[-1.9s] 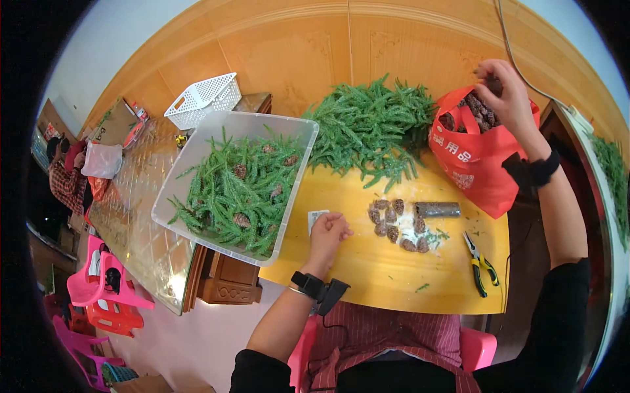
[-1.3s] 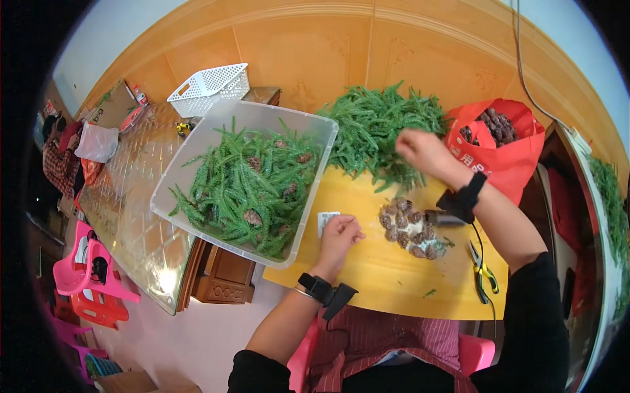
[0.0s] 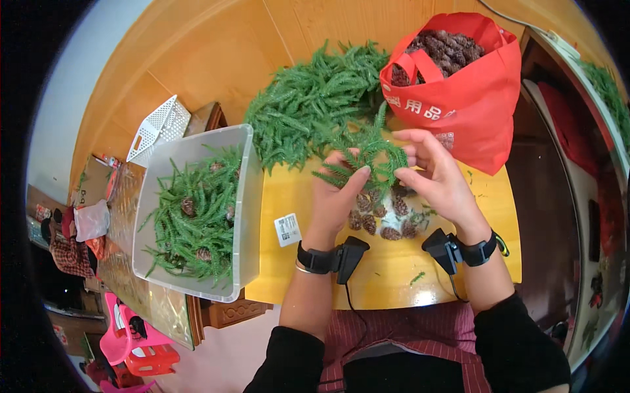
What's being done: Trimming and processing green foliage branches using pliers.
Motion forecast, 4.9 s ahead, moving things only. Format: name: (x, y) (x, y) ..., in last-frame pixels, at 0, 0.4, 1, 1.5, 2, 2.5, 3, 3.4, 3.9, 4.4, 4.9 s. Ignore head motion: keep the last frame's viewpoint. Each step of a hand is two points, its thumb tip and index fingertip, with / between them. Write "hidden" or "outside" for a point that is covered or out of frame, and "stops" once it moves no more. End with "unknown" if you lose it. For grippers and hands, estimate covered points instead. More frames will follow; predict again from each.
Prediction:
green artificial pine sprig: (366, 157) (366, 158) (362, 163) (359, 164) (363, 152) (387, 198) (418, 264) (419, 273) (421, 281) (422, 296) (435, 282)
yellow and black needle-nose pliers: (502, 245) hidden hidden hidden hidden hidden (477, 225) (486, 222) (484, 265) (481, 267) (477, 263)
left hand: (365, 168)/(360, 153) (377, 181)/(364, 163) (366, 176)/(355, 160) (368, 176)/(361, 164) (359, 179)/(341, 156) (386, 193)/(382, 155) (407, 258)/(409, 237) (409, 278)/(414, 259) (408, 280)/(410, 260) (403, 289)/(406, 263) (404, 290)/(407, 265)
right hand: (399, 174)/(396, 141) (394, 163)/(394, 137) (393, 172)/(379, 147) (389, 178)/(373, 152) (386, 165)/(374, 141) (392, 178)/(379, 153) (481, 252)/(483, 222) (501, 245)/(504, 246) (491, 321)/(498, 309) (501, 306)/(515, 310) (491, 306)/(506, 304)

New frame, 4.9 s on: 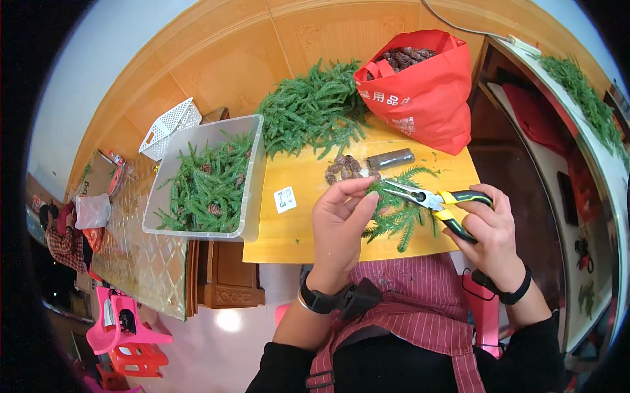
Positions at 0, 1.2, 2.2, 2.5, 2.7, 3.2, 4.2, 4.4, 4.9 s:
green artificial pine sprig: (401, 207) (414, 201) (408, 201) (404, 201) (403, 205) (411, 196) (419, 198) (421, 200) (428, 209)
yellow and black needle-nose pliers: (439, 202) (423, 203) (416, 190) (408, 191) (405, 195) (448, 144) (447, 225) stops
left hand: (372, 198)/(371, 179) (388, 205)/(393, 188) (377, 196)/(378, 179) (373, 196)/(372, 181) (374, 199)/(374, 188) (378, 203)/(376, 192) (383, 197)/(378, 179) (385, 198)/(381, 181) (394, 203)/(395, 188)
right hand: (455, 230)/(466, 221) (436, 236)/(449, 220) (442, 209)/(445, 197) (433, 216)/(442, 202) (432, 220)/(439, 211) (446, 185)/(449, 179) (443, 252)/(437, 242) stops

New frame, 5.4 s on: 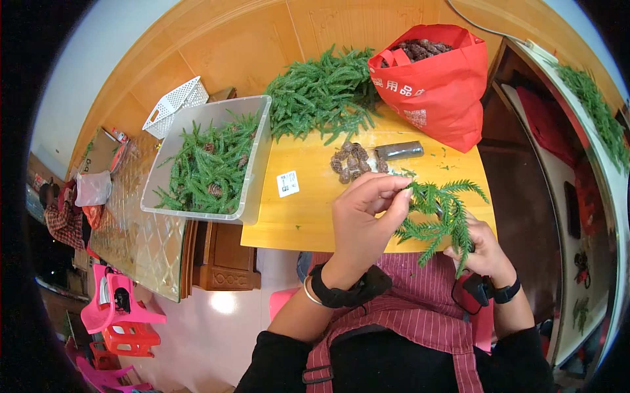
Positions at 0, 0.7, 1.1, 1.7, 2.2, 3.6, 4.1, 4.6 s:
green artificial pine sprig: (441, 211) (438, 211) (440, 204) (424, 214) (420, 198) (408, 186) (427, 207) (423, 204)
yellow and black needle-nose pliers: (452, 225) (450, 227) (445, 220) (441, 234) (434, 225) (441, 224) (432, 236) (429, 232)
left hand: (404, 196)/(408, 181) (400, 196)/(404, 181) (392, 211)/(414, 194) (391, 205)/(392, 188) (404, 210)/(390, 188) (398, 183)/(395, 173) (401, 198)/(404, 184) (398, 194)/(400, 180)
right hand: (444, 254)/(439, 238) (448, 260)/(451, 254) (450, 254)/(453, 259) (466, 265)/(450, 277) (442, 276)/(441, 267) (447, 260)/(435, 261) (433, 275)/(442, 277) (429, 272)/(414, 261)

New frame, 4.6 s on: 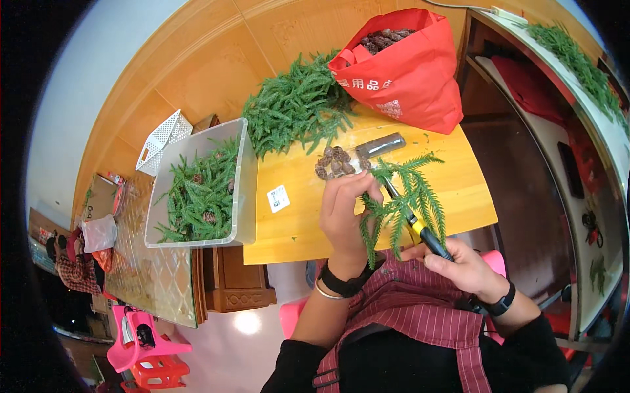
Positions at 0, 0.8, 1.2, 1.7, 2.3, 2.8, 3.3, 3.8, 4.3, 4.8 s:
yellow and black needle-nose pliers: (415, 223) (422, 216) (424, 215) stops
right hand: (422, 263)/(406, 254) (438, 248)/(419, 248) (437, 245)/(422, 257) (444, 237)/(425, 260) (442, 245)/(441, 268) (438, 242)/(440, 263) (438, 239)/(439, 259) (443, 237)/(423, 252) (442, 243)/(424, 256) (437, 247)/(434, 259)

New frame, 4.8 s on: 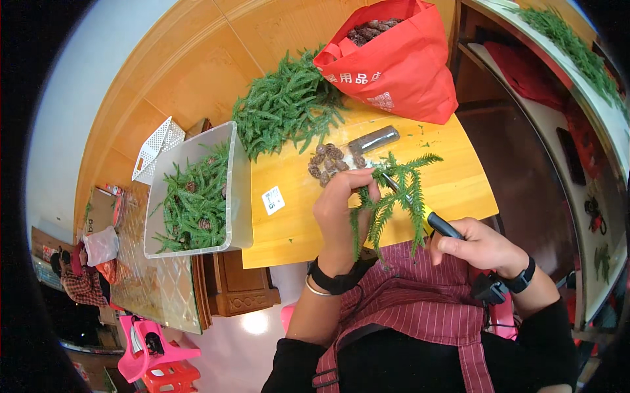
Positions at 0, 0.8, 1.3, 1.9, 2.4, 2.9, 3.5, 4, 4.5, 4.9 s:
green artificial pine sprig: (395, 192) (389, 180) (397, 183) (399, 203) (397, 195) (394, 185) (404, 179) (355, 129) (338, 94) (333, 91)
yellow and black needle-nose pliers: (424, 212) (440, 189) (441, 172) (450, 164) stops
left hand: (370, 196)/(367, 181) (364, 184)/(362, 168) (383, 200)/(372, 186) (339, 196)/(336, 187) (345, 196)/(338, 169) (363, 188)/(364, 170) (389, 188)/(375, 187) (343, 127)/(330, 109) (323, 104)/(314, 84) (312, 92)/(306, 77)
right hand: (436, 245)/(433, 257) (448, 230)/(455, 208) (453, 192)/(455, 182) (443, 160)/(434, 166) (452, 158)/(442, 158) (417, 180)/(415, 170) (401, 166)/(407, 160) (356, 114)/(363, 109) (339, 75)/(342, 85) (339, 77)/(333, 72)

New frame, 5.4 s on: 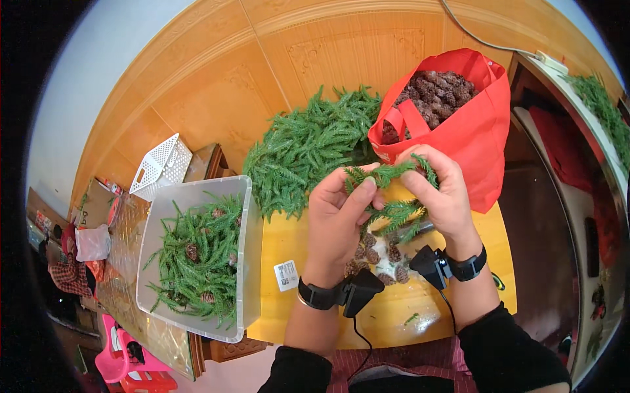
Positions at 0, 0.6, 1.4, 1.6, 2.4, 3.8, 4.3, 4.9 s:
green artificial pine sprig: (394, 192) (401, 203) (403, 207) (400, 206) (384, 197) (376, 195) (368, 198) (373, 201)
left hand: (369, 183)/(374, 163) (381, 194)/(388, 185) (394, 206)/(390, 197) (388, 201)/(385, 191) (350, 177)/(350, 158) (343, 179)/(338, 168) (341, 185)/(336, 147) (311, 170)/(335, 160)
right hand: (402, 178)/(398, 170) (406, 200)/(394, 182) (402, 195)/(401, 186) (401, 191)/(397, 186) (411, 179)/(408, 189) (404, 198)/(400, 196) (409, 191)/(400, 193) (420, 181)/(390, 166)

